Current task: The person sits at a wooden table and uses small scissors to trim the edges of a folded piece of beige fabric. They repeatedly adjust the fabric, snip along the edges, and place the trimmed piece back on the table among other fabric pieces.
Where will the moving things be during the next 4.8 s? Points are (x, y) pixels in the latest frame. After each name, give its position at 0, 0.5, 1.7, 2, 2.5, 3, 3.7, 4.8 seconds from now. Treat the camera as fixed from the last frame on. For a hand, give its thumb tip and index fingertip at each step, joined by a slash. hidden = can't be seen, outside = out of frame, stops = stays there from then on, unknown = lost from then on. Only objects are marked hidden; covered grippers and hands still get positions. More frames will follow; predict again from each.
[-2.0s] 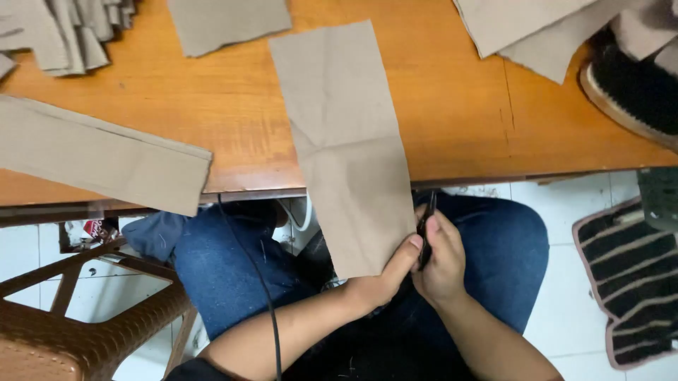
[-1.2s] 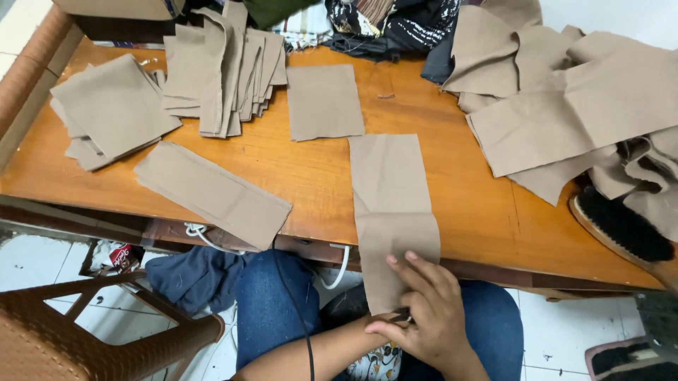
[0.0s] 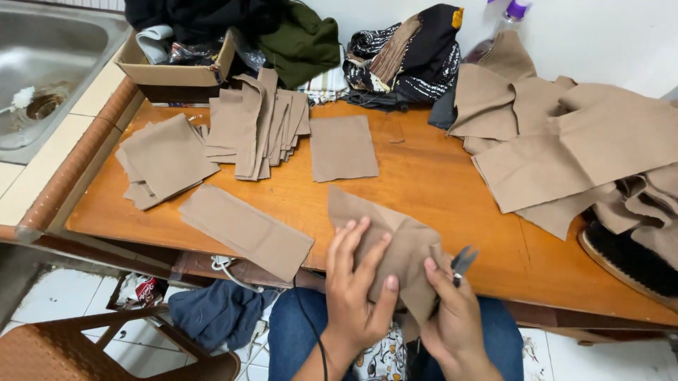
beige fabric piece: (397, 249) (401, 238) (409, 230) (412, 245) (403, 229) (400, 224) (405, 228) (410, 238)
small black scissors: (460, 268) (503, 323) (485, 221) (484, 240) (478, 233) (483, 230) (487, 227) (474, 234)
left hand: (390, 277)/(391, 242) (413, 266)/(406, 215) (376, 202)/(363, 213) (374, 239)/(387, 244) (392, 225)/(394, 202) (371, 221)/(379, 201) (388, 240)/(393, 216) (411, 223)/(405, 205)
right hand: (427, 264)/(431, 264) (479, 292)/(483, 324) (440, 226)/(478, 236) (445, 250)/(475, 258) (436, 242)/(474, 250) (442, 235)/(479, 244) (446, 233)/(483, 239) (433, 248)/(469, 251)

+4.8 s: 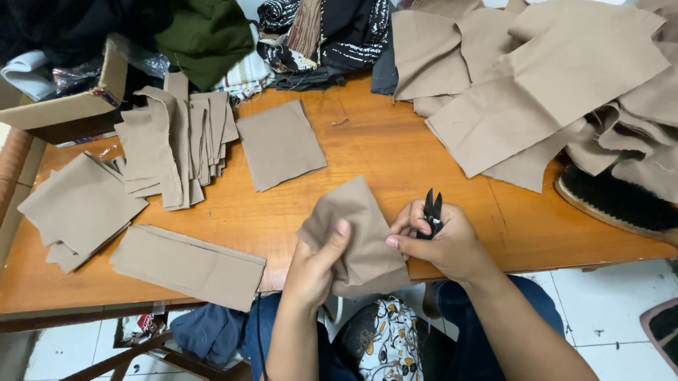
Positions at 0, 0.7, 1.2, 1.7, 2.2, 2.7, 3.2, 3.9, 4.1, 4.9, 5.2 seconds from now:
beige fabric piece: (360, 238) (362, 240) (369, 247) (369, 250) (369, 250) (371, 252) (361, 238) stops
small black scissors: (430, 217) (429, 216) (434, 211) (447, 204) (459, 205) (463, 204) (412, 227) (406, 225) (408, 225) (407, 237) (407, 240)
left hand: (355, 224)/(350, 199) (343, 207)/(357, 204) (381, 224)/(370, 214) (372, 226)/(369, 221) (369, 228)/(370, 233) (369, 227)/(369, 238) (342, 201)/(345, 204) (379, 216)/(358, 203) (393, 225)/(369, 207) (386, 222)/(349, 217) (385, 222)/(350, 216)
right hand: (389, 241)/(427, 237) (388, 241)/(426, 237) (392, 228)/(430, 229) (410, 204)/(443, 215) (428, 192)/(452, 212) (428, 187)/(457, 211) (412, 199)/(401, 233) (408, 200)/(397, 239) (411, 200)/(399, 239) (414, 218)/(381, 241) (411, 216)/(377, 241)

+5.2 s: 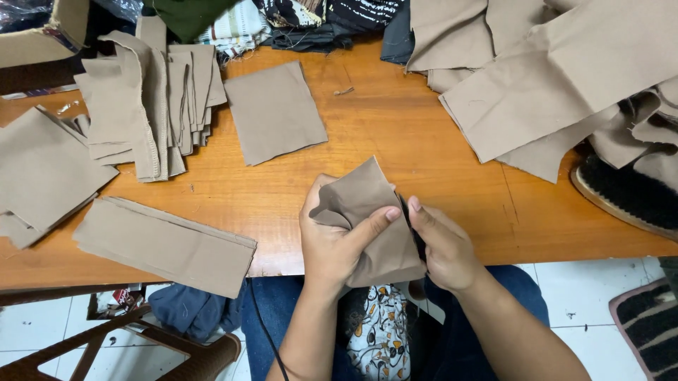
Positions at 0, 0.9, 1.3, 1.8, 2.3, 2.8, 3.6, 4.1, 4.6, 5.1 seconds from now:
small black scissors: (414, 228) (409, 219) (405, 213) (407, 215) (406, 215) (413, 226) (406, 212) (412, 222) stops
left hand: (396, 208)/(356, 200) (396, 209)/(358, 198) (397, 209)/(359, 198) (397, 210)/(358, 199) (396, 210)/(359, 199) (399, 211)/(360, 198) (398, 213)/(360, 199) (399, 215)/(361, 199) (412, 217)/(373, 198) (412, 215)/(372, 196)
right hand: (420, 201)/(381, 227) (411, 197)/(366, 220) (411, 198)/(365, 222) (409, 195)/(364, 221) (410, 194)/(368, 223) (407, 185)/(368, 224) (406, 187)/(360, 217) (409, 182)/(374, 222) (411, 186)/(379, 225) (410, 183)/(374, 219)

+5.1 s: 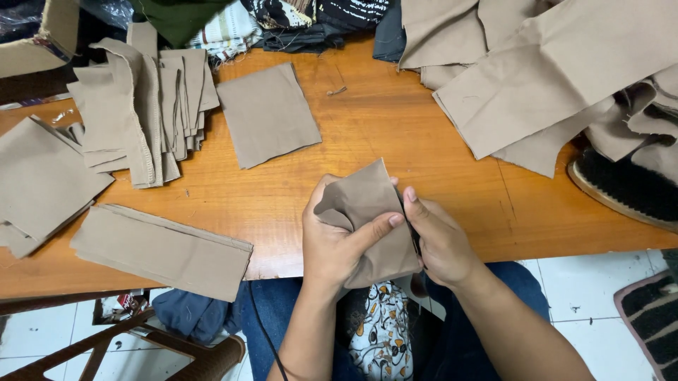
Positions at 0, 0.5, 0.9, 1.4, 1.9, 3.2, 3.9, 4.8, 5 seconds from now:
left hand: (410, 216)/(369, 198) (404, 218)/(366, 201) (403, 217)/(365, 201) (380, 193)/(360, 196) (387, 202)/(363, 195) (393, 203)/(367, 194) (395, 205)/(368, 192) (395, 205)/(370, 193) (401, 206)/(374, 192)
right hand: (407, 182)/(372, 220) (405, 177)/(365, 212) (406, 179)/(361, 212) (406, 185)/(359, 210) (415, 185)/(370, 209) (413, 176)/(364, 207) (414, 177)/(366, 205) (416, 174)/(366, 205) (419, 175)/(370, 200)

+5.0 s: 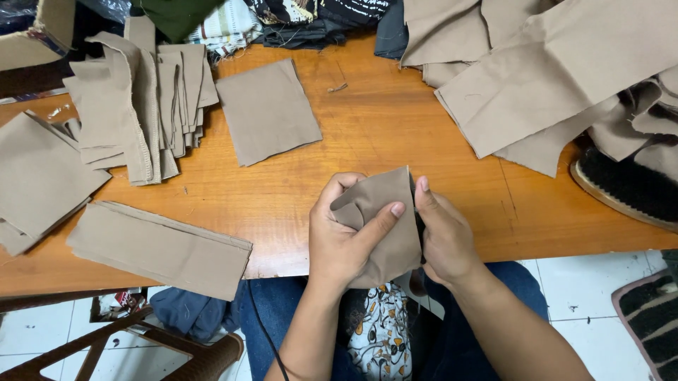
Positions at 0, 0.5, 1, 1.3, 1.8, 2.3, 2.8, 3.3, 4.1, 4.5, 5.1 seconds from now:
beige fabric piece: (383, 228) (386, 229) (385, 229) (386, 230) (386, 231) (369, 224) (357, 220) (359, 219) (337, 215) (341, 215) (344, 210)
small black scissors: (418, 219) (417, 213) (419, 216) (419, 210) (417, 205) (425, 196) (427, 206) (436, 200) (426, 207) (420, 208) (400, 219)
left hand: (404, 204)/(376, 190) (404, 208)/(378, 191) (405, 207)/(378, 189) (406, 211)/(378, 189) (405, 211)/(378, 189) (368, 185)/(358, 189) (312, 179)/(337, 187) (377, 200)/(355, 178) (353, 211)/(337, 180) (358, 202)/(348, 173) (385, 219)/(362, 192)
right hand: (422, 173)/(373, 197) (422, 174)/(373, 195) (424, 171)/(380, 196) (426, 169)/(383, 195) (427, 169)/(390, 205) (411, 200)/(418, 211) (385, 229)/(426, 226) (388, 219)/(429, 218) (384, 231)/(422, 225) (379, 235)/(414, 229) (401, 200)/(373, 232)

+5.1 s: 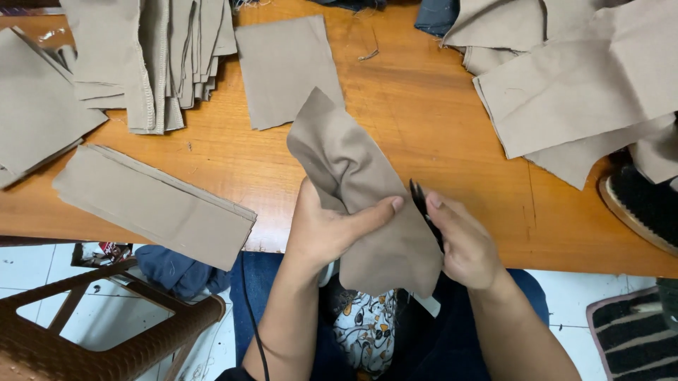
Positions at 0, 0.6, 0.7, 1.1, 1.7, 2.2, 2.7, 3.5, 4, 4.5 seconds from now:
beige fabric piece: (368, 194) (368, 190) (367, 190) (369, 189) (369, 190) (373, 189) (373, 187) (370, 185) (353, 191) (376, 189)
small black scissors: (426, 212) (415, 195) (414, 195) (413, 193) (414, 191) (422, 204) (420, 201) (416, 193) (424, 204) (445, 196)
left hand: (413, 211)/(389, 177) (415, 212)/(391, 176) (411, 210)/(388, 176) (410, 210)/(389, 172) (408, 213)/(389, 176) (406, 212)/(394, 173) (405, 212)/(398, 179) (403, 211)/(395, 180) (376, 172)/(374, 168) (405, 218)/(390, 175)
right hand: (432, 192)/(394, 222) (427, 205)/(389, 214) (427, 204)/(390, 214) (428, 202)/(392, 220) (434, 197)/(401, 225) (428, 189)/(408, 226) (425, 184)/(426, 230) (427, 184)/(425, 226) (395, 222)/(402, 218) (416, 194)/(416, 189)

